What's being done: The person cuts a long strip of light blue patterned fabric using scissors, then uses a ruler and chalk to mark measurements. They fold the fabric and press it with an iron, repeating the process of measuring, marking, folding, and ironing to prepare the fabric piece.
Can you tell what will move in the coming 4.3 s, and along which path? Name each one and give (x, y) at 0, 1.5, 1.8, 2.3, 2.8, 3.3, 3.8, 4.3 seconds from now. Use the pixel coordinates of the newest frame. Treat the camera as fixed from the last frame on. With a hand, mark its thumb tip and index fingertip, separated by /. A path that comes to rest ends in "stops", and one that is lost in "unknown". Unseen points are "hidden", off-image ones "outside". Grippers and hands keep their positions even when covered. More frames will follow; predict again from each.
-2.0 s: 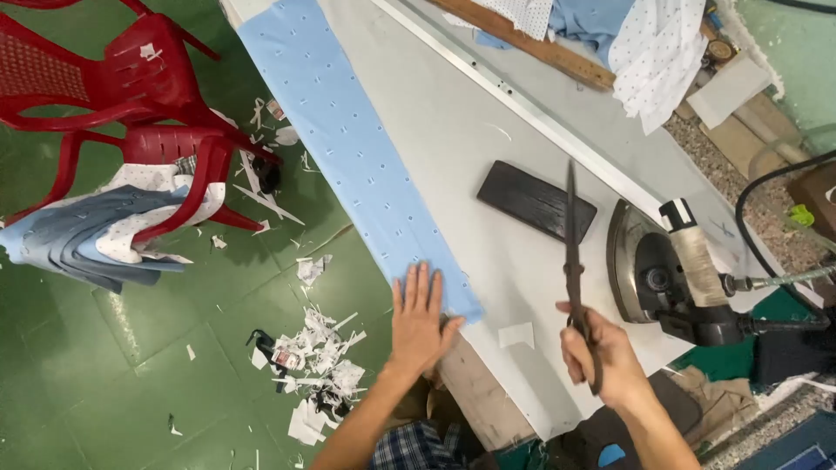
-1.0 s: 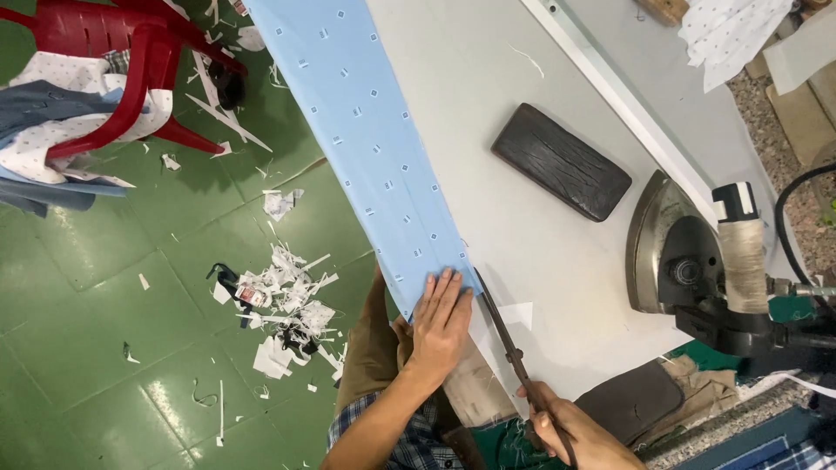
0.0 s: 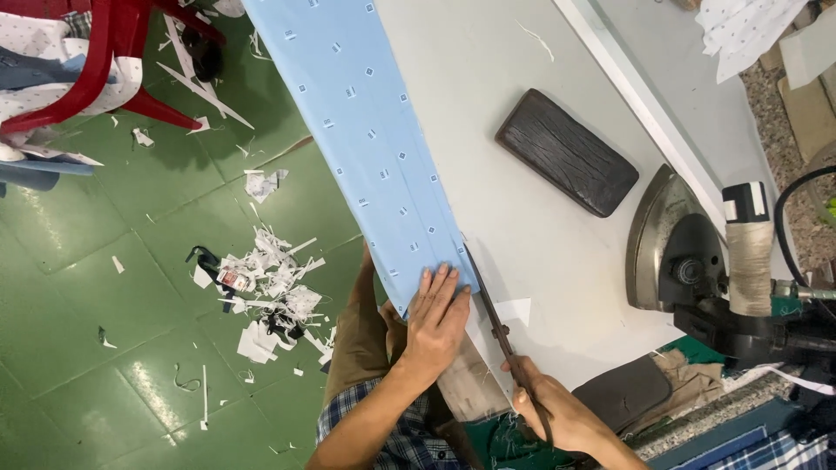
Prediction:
large dark tailor's scissors: (500, 332) (490, 300) (491, 296) (477, 278) (487, 274) (493, 280) (461, 237) (456, 229)
long light blue patterned fabric strip: (362, 131) (362, 131) (362, 131) (362, 131) (362, 131) (362, 131) (346, 90) (344, 90)
left hand: (467, 292)/(468, 290) (422, 215)/(408, 183) (415, 178)/(397, 130) (414, 176)/(396, 129) (441, 213)/(398, 148) (427, 205)/(423, 170) stops
right hand: (508, 381)/(492, 381) (505, 353)/(486, 341) (511, 348)/(489, 341) (477, 329)/(473, 330) (492, 324)/(482, 324) (515, 332)/(492, 328) (474, 288)/(463, 288) (457, 278)/(457, 285)

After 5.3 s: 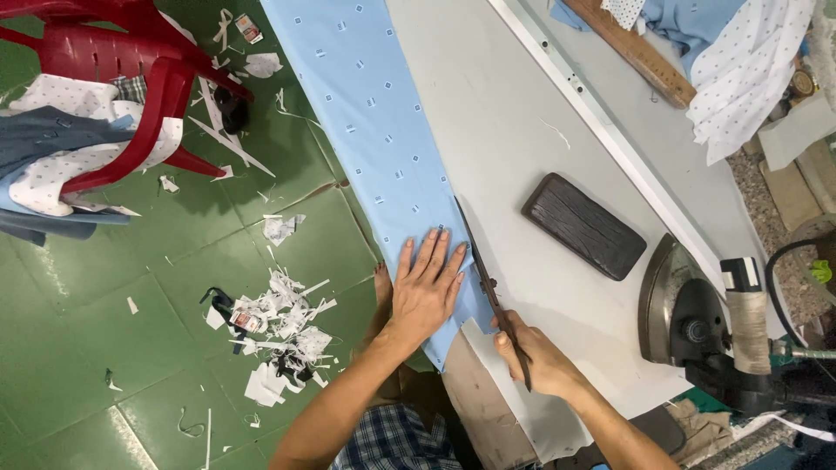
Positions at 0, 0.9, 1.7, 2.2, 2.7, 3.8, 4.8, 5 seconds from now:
large dark tailor's scissors: (489, 285) (479, 261) (473, 238) (463, 214) (456, 193) (446, 167) (476, 144) (472, 146)
long light blue patterned fabric strip: (387, 163) (384, 156) (381, 149) (380, 143) (377, 139) (372, 139) (371, 140) (364, 132)
left hand: (462, 271)/(464, 244) (459, 272)/(463, 243) (456, 274)/(464, 246) (455, 275)/(462, 246) (454, 278)/(462, 249) (452, 279)/(460, 250) (444, 225)/(426, 182) (429, 150)/(384, 78)
right hand: (498, 333)/(489, 333) (482, 309)/(481, 311) (477, 275)/(475, 296) (468, 248)/(469, 274) (465, 225)/(465, 255) (450, 197)/(453, 230) (471, 171)/(463, 207) (470, 175)/(459, 210)

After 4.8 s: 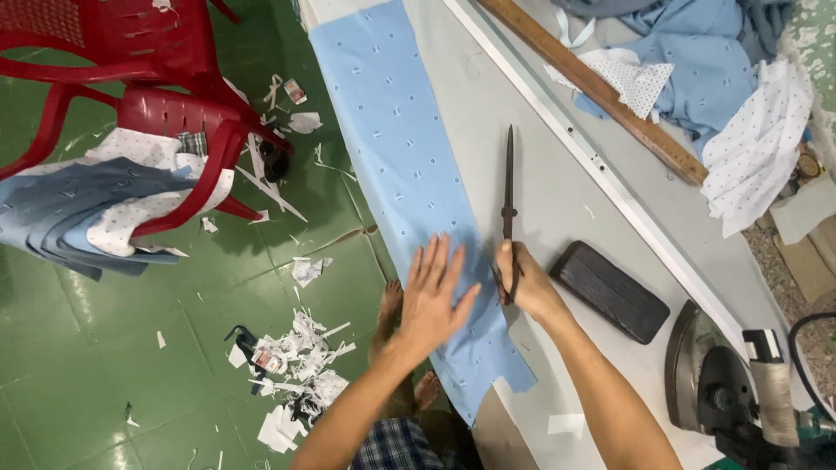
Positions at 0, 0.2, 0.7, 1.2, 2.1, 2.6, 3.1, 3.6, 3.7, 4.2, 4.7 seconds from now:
large dark tailor's scissors: (508, 213) (505, 213) (496, 218) (467, 196) (461, 178) (452, 160) (447, 139) (441, 119) (439, 112) stops
long light blue patterned fabric strip: (418, 209) (412, 201) (411, 190) (409, 180) (407, 177) (406, 176) (407, 172) stops
left hand: (480, 285)/(465, 246) (467, 218)/(431, 157) (443, 193)/(443, 159) (444, 189)/(444, 158) (441, 187)/(441, 157) stops
right hand: (504, 238)/(494, 267) (504, 241)/(492, 271) (502, 259)/(493, 269) (478, 231)/(465, 252) (467, 213)/(461, 237) (449, 196)/(454, 219) (448, 162)/(450, 202) (443, 140)/(446, 185) (439, 137)/(444, 181) (446, 138)/(448, 182) (438, 138)/(445, 178)

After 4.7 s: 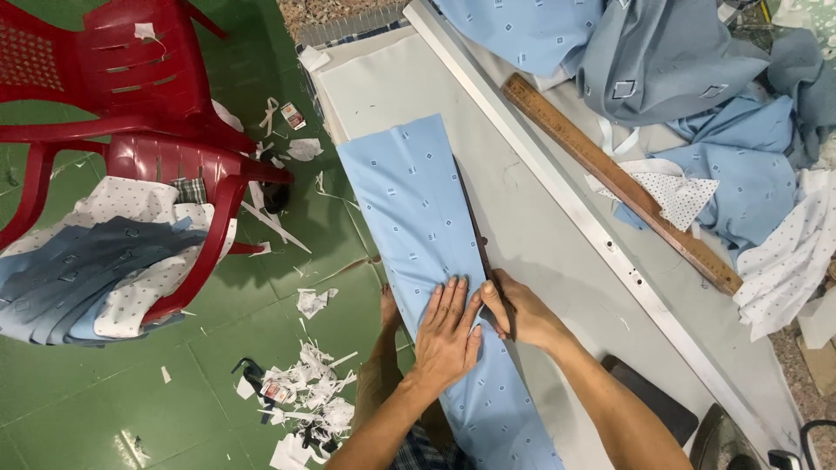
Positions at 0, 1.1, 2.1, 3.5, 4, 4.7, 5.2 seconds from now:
large dark tailor's scissors: (481, 242) (708, 309) (780, 340) stops
long light blue patterned fabric strip: (447, 307) (478, 358) (465, 340) (494, 382) (492, 386) (530, 429) (530, 429)
long white metal ruler: (654, 303) (654, 303) (654, 303) (654, 303) (654, 303) (654, 303) (705, 313)
steam iron with wrapped handle: (738, 449) (738, 449) (738, 449) (738, 449) (738, 449) outside outside
left hand: (480, 323)/(481, 291) (504, 339)/(484, 296) (438, 236)/(445, 181) (429, 276)/(429, 223) (487, 265)/(489, 214) (660, 410)/(688, 389) (746, 401)/(766, 351)
right hand: (482, 277)/(484, 302) (662, 339)/(690, 338) outside outside outside outside outside

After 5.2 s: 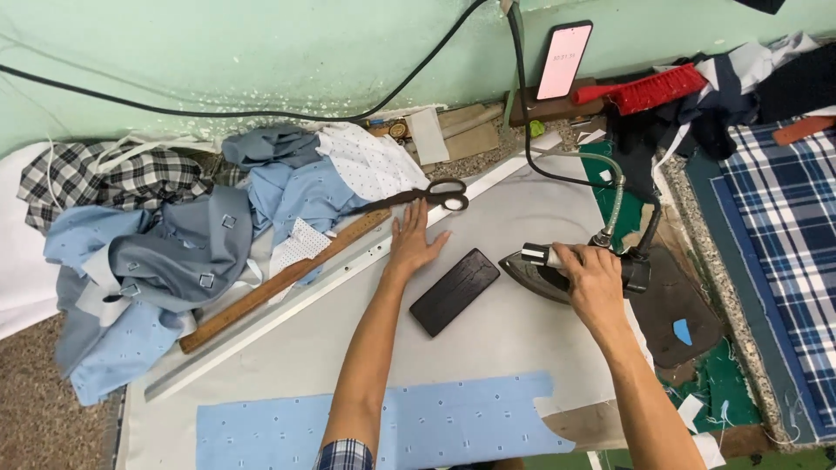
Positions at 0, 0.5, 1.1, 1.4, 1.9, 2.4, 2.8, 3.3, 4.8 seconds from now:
long white metal ruler: (381, 242) (347, 277) (332, 386) (382, 380) (402, 369) (386, 369) (376, 372) (399, 370) (383, 370)
steam iron with wrapped handle: (564, 270) (568, 265) (575, 248) stops
left hand: (450, 231)/(424, 201) (378, 268)/(382, 247) (367, 394)/(357, 361) (432, 389)/(434, 362) (346, 405)/(319, 377) (346, 406)/(319, 378) (342, 408)/(318, 379) (343, 405)/(313, 377) (406, 424)/(394, 403)
right hand: (561, 268)/(556, 249) (564, 257)/(562, 238) (616, 306)/(609, 298) (511, 384)/(500, 364) (531, 384)/(534, 352) (538, 385)/(550, 355) (534, 389)/(551, 358) (540, 392)/(560, 355) (420, 420)/(426, 405)

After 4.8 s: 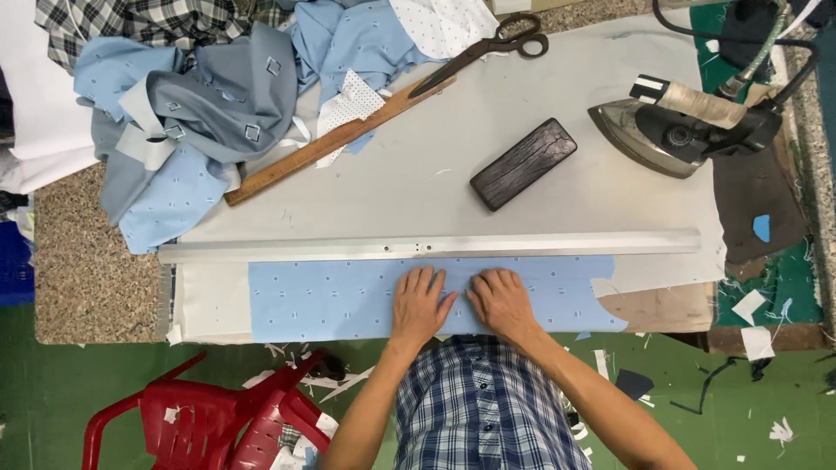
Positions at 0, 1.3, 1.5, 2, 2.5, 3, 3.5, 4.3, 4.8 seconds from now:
left hand: (456, 292)/(445, 273) (349, 313)/(341, 292) (356, 301)/(346, 281) (443, 307)/(438, 283) (525, 303)/(519, 279) (483, 300)/(474, 280) (419, 293)/(410, 273) (312, 279)/(294, 268) (514, 229)/(514, 200)
right hand: (467, 292)/(474, 280) (363, 303)/(366, 296) (414, 278)/(421, 273) (464, 296)/(470, 289) (545, 291)/(547, 277) (504, 298)/(506, 286) (440, 292)/(440, 281) (437, 290)/(437, 280) (649, 254)/(648, 240)

